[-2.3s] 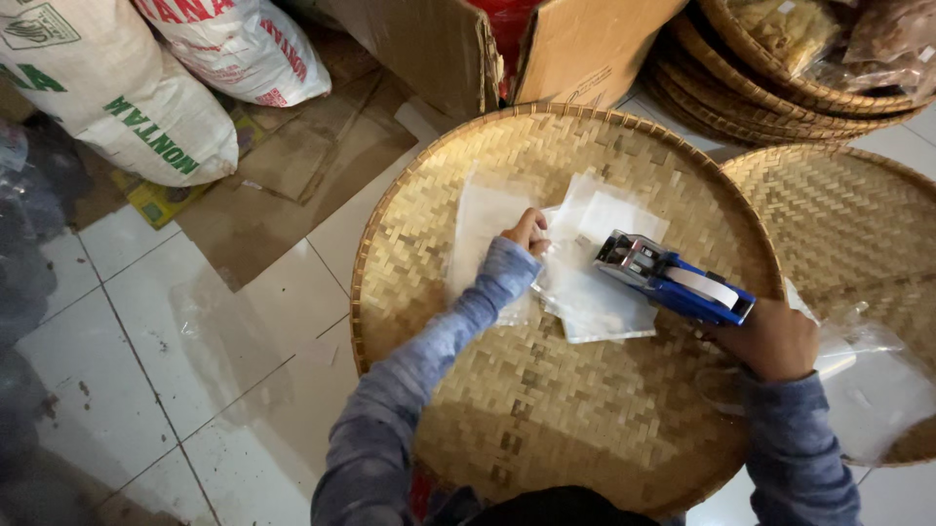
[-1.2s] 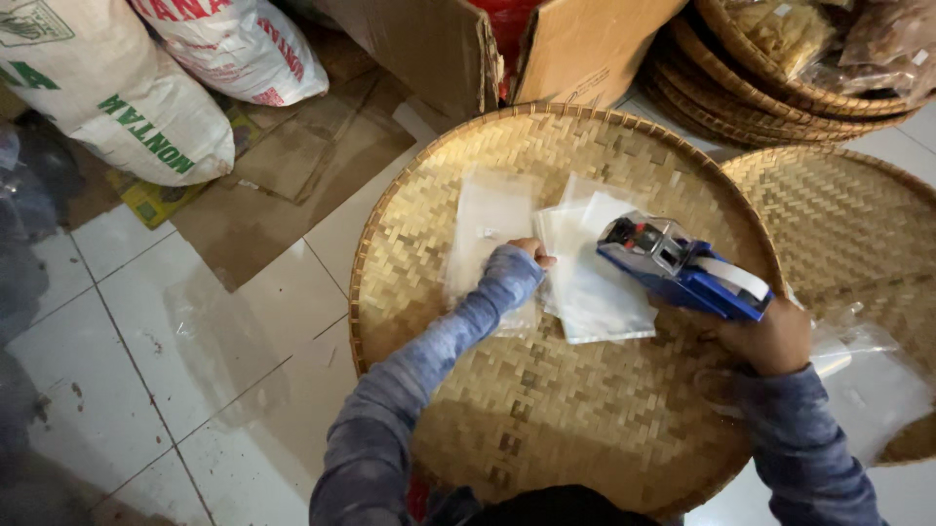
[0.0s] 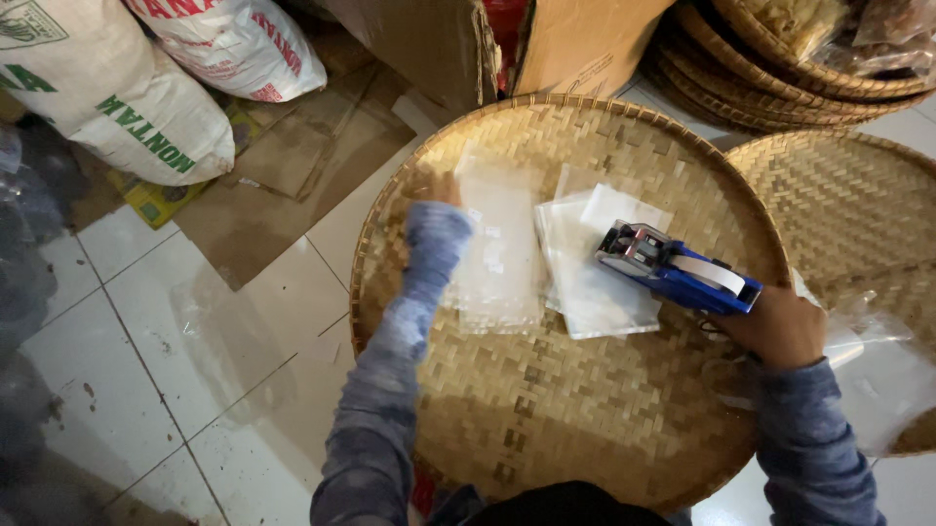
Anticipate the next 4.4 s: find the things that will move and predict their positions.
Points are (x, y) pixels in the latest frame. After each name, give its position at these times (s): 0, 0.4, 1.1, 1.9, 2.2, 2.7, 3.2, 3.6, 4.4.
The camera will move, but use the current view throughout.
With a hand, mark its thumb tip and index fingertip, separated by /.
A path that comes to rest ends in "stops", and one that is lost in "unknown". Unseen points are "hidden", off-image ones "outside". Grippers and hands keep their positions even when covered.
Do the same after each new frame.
blue price label gun: (677, 270) (694, 271) (665, 244) (673, 247) (674, 241) (657, 227) (681, 250) (686, 246) (657, 200)
clear plastic bag: hidden (613, 255) (593, 247) (487, 225) (487, 225) (487, 225) hidden hidden hidden
clear plastic bag: hidden hidden hidden hidden (603, 240) (604, 240) (501, 216) (488, 216) (488, 216)
left hand: (463, 215)/(453, 180) (573, 247)/(555, 247) (549, 242)/(534, 242) (553, 246)/(533, 233) (566, 240)/(546, 244) (561, 237)/(544, 244) (480, 199)/(469, 202) (526, 190)/(504, 177) (554, 235)/(539, 239)
right hand: (708, 312)/(736, 295) (727, 303)/(739, 276) (694, 283)/(719, 264) (706, 288)/(732, 265) (707, 275)/(729, 262) (693, 268)/(722, 250) (708, 293)/(738, 280) (716, 288)/(744, 274) (696, 239)/(721, 220)

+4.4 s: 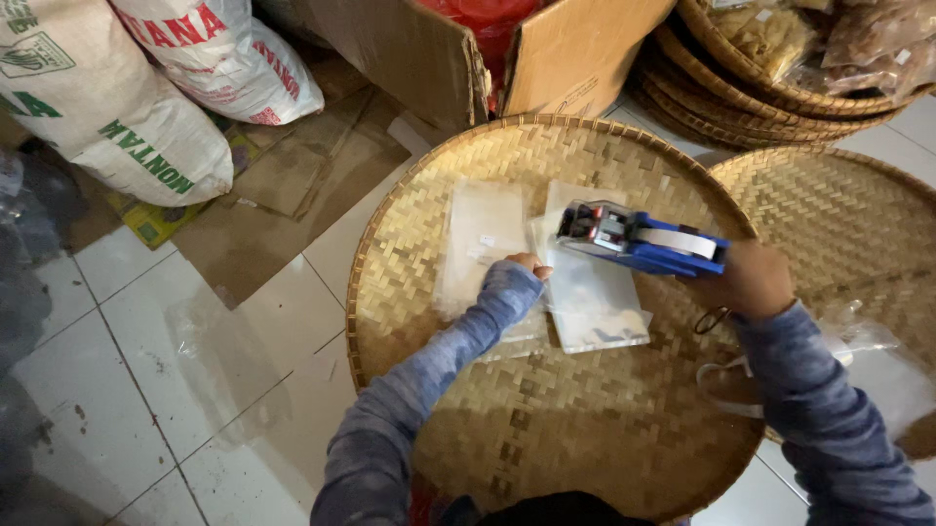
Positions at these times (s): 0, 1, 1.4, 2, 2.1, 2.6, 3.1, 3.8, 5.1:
blue price label gun: (642, 240) (673, 271) (675, 271) (678, 275) (674, 275) (665, 252) (668, 273) stops
clear plastic bag: (591, 269) (511, 236) (495, 252) (496, 263) (496, 263) (496, 263) hidden hidden hidden
clear plastic bag: hidden hidden hidden hidden (596, 276) (595, 274) (541, 250) (494, 264) (494, 264)
left hand: (551, 270)/(537, 273) (486, 212)/(477, 218) (456, 246)/(447, 218) (540, 246)/(515, 248) (557, 264)/(536, 262) (557, 274)/(541, 273) (515, 274)/(508, 266) (546, 276)/(519, 279) (565, 346)/(552, 316)
right hand: (679, 275)/(700, 256) (709, 319)/(741, 309) (713, 319)/(749, 307) (716, 320)/(749, 307) (710, 317)/(737, 301) (694, 290)/(710, 262) (707, 314)/(724, 296) (702, 311)/(731, 299) (701, 316)/(719, 287)

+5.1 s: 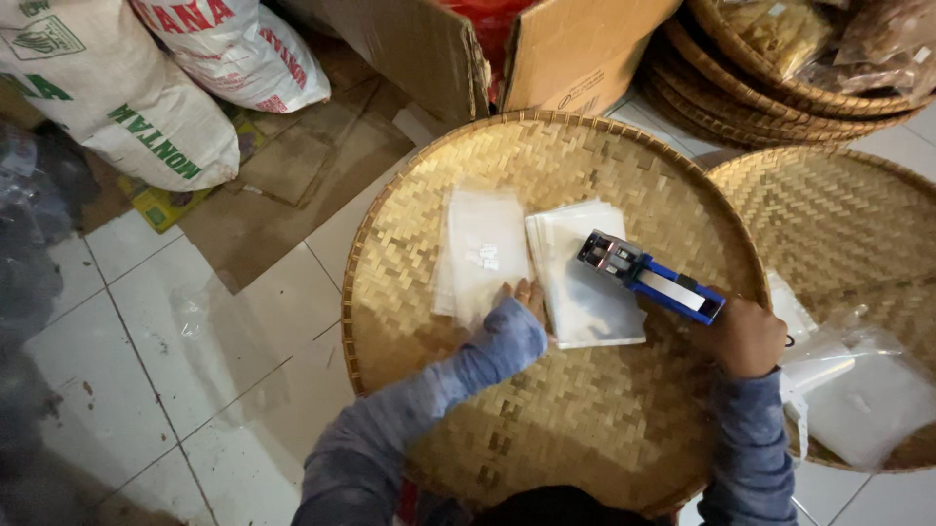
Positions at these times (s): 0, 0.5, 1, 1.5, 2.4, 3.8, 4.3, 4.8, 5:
blue price label gun: (651, 278) (647, 274) (644, 272) (641, 273) (647, 279) (642, 267) (638, 260) (641, 259) (648, 254)
clear plastic bag: (486, 257) (486, 257) (458, 254) (465, 256) stops
left hand: (547, 341)/(537, 311) (545, 319)/(539, 275) (541, 299)/(528, 256) (550, 308)/(527, 257) (582, 274)/(551, 260) (542, 258)/(530, 265) (544, 261)/(531, 263) (539, 245)/(535, 245) (542, 245)/(536, 249)
right hand: (681, 318)/(701, 290) (682, 311)/(700, 291) (675, 312)/(696, 287) (674, 308)/(692, 288) (690, 310)/(700, 293) (675, 308)/(695, 288) (668, 297)/(695, 289) (670, 300)/(693, 284) (674, 290)/(684, 257)

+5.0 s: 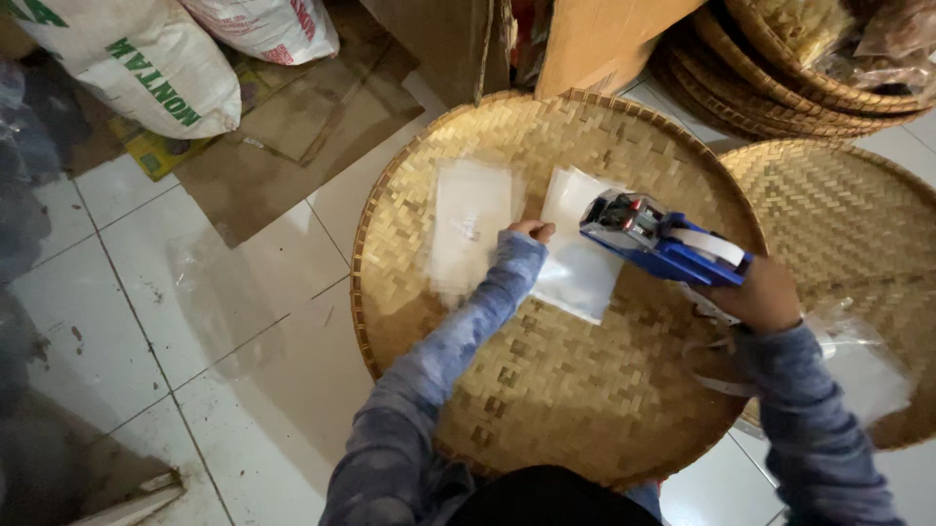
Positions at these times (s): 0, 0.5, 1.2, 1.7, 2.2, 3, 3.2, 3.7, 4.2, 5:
blue price label gun: (665, 241) (632, 240) (673, 259) (670, 262) (684, 240) (694, 265) (695, 268) (695, 271) (695, 276) (647, 230)
clear plastic bag: (584, 243) (586, 244) (483, 224) (478, 227) (478, 227) hidden hidden hidden hidden hidden
clear plastic bag: hidden hidden hidden (582, 245) (578, 239) (566, 228) (490, 226) (482, 226) stops
left hand: (554, 225)/(546, 229) (551, 231)/(544, 244) (469, 189)/(464, 193) (556, 253)/(535, 240) (548, 232)/(534, 233) (531, 222)/(516, 226) (474, 224)/(465, 223) (570, 257)/(534, 226) (544, 232)/(532, 236) (548, 229)/(538, 238)
right hand: (689, 280)/(702, 247) (670, 275)/(687, 258) (707, 306)/(732, 282) (704, 311)/(729, 289) (710, 284)/(741, 265) (722, 318)/(758, 301) (721, 315)/(761, 308) (718, 315)/(755, 305) (728, 322)/(763, 313) (678, 273)/(702, 255)

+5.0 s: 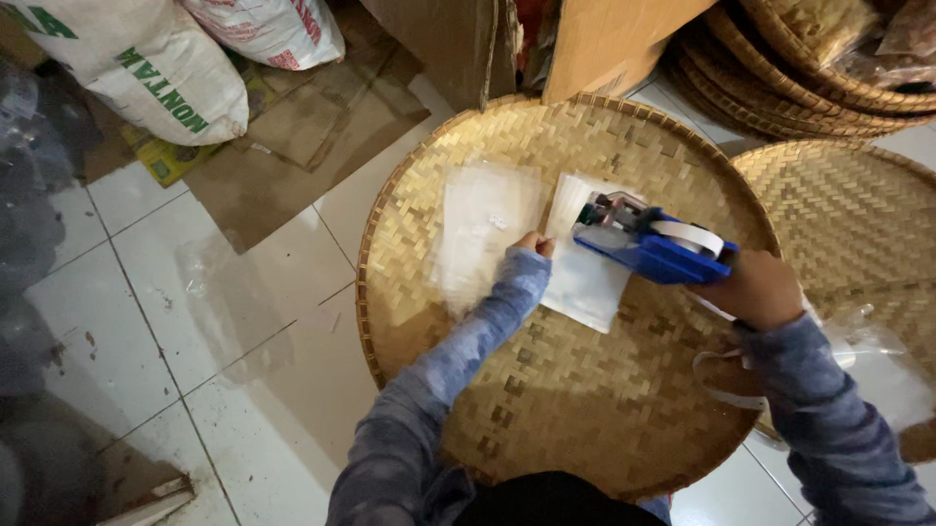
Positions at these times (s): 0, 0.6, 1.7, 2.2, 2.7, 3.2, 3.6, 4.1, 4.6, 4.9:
blue price label gun: (655, 241) (699, 270) (713, 264) (651, 238) (675, 269) (674, 270) (668, 269) (663, 276) (634, 242) (669, 261)
clear plastic bag: (591, 251) (563, 220) (489, 234) (489, 234) (489, 234) hidden hidden hidden hidden hidden
clear plastic bag: hidden hidden (589, 253) (588, 250) (579, 240) (489, 232) stops
clear plastic bag: hidden hidden hidden hidden hidden hidden (591, 252) (590, 249) (589, 249) (573, 235)
left hand: (554, 239)/(544, 248) (524, 217)/(519, 218) (555, 248)/(541, 252) (552, 241)/(543, 250) (543, 236)/(536, 243) (460, 208)/(442, 195) (562, 254)/(533, 242) (547, 247)/(535, 248) (549, 249)/(538, 250) (531, 232)/(526, 233)
right hand: (687, 285)/(712, 267) (722, 318)/(759, 306) (737, 308)/(755, 285) (687, 280)/(708, 256) (712, 317)/(737, 298) (710, 313)/(748, 310) (698, 313)/(725, 295) (696, 312)/(723, 298) (673, 276)/(697, 259) (706, 300)/(733, 289)

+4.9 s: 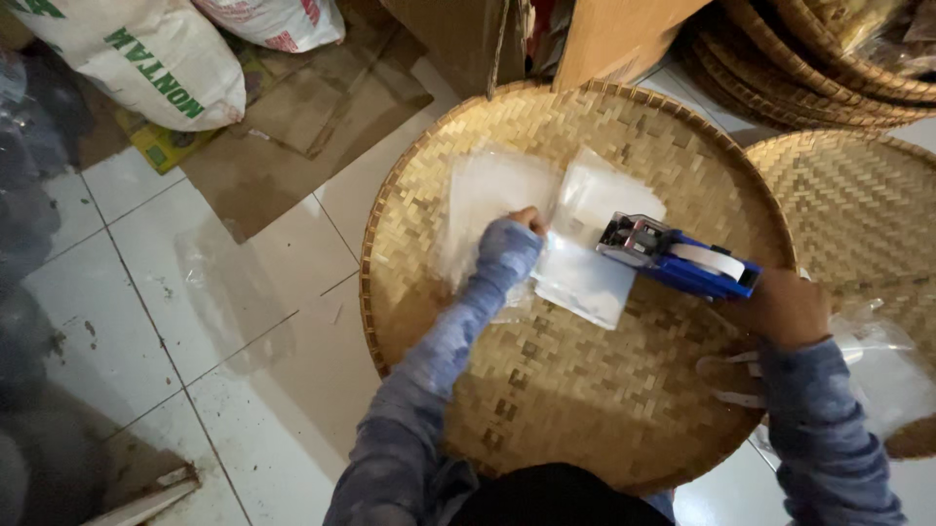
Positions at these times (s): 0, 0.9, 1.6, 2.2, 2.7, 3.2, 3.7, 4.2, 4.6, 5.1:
clear plastic bag: (582, 229) (499, 224) (499, 224) (499, 224) (499, 224) (499, 224) hidden hidden hidden hidden
clear plastic bag: hidden (606, 247) (606, 247) (604, 246) (599, 244) (600, 243) (564, 220) (499, 220) stops
left hand: (540, 227)/(534, 228) (579, 266)/(549, 242) (577, 261)/(553, 251) (572, 248)/(555, 250) (569, 244)/(552, 249) (566, 238)/(552, 248) (527, 211)/(527, 212) (533, 207)/(515, 197) (570, 254)/(546, 245) (563, 241)/(552, 243)
right hand: (715, 298)/(744, 286) (704, 301)/(731, 286) (705, 305)/(722, 284) (701, 297)/(729, 276) (702, 286)/(731, 269) (719, 310)/(742, 296) (717, 316)/(752, 310) (708, 306)/(755, 307) (699, 304)/(736, 294) (710, 292)/(731, 255)

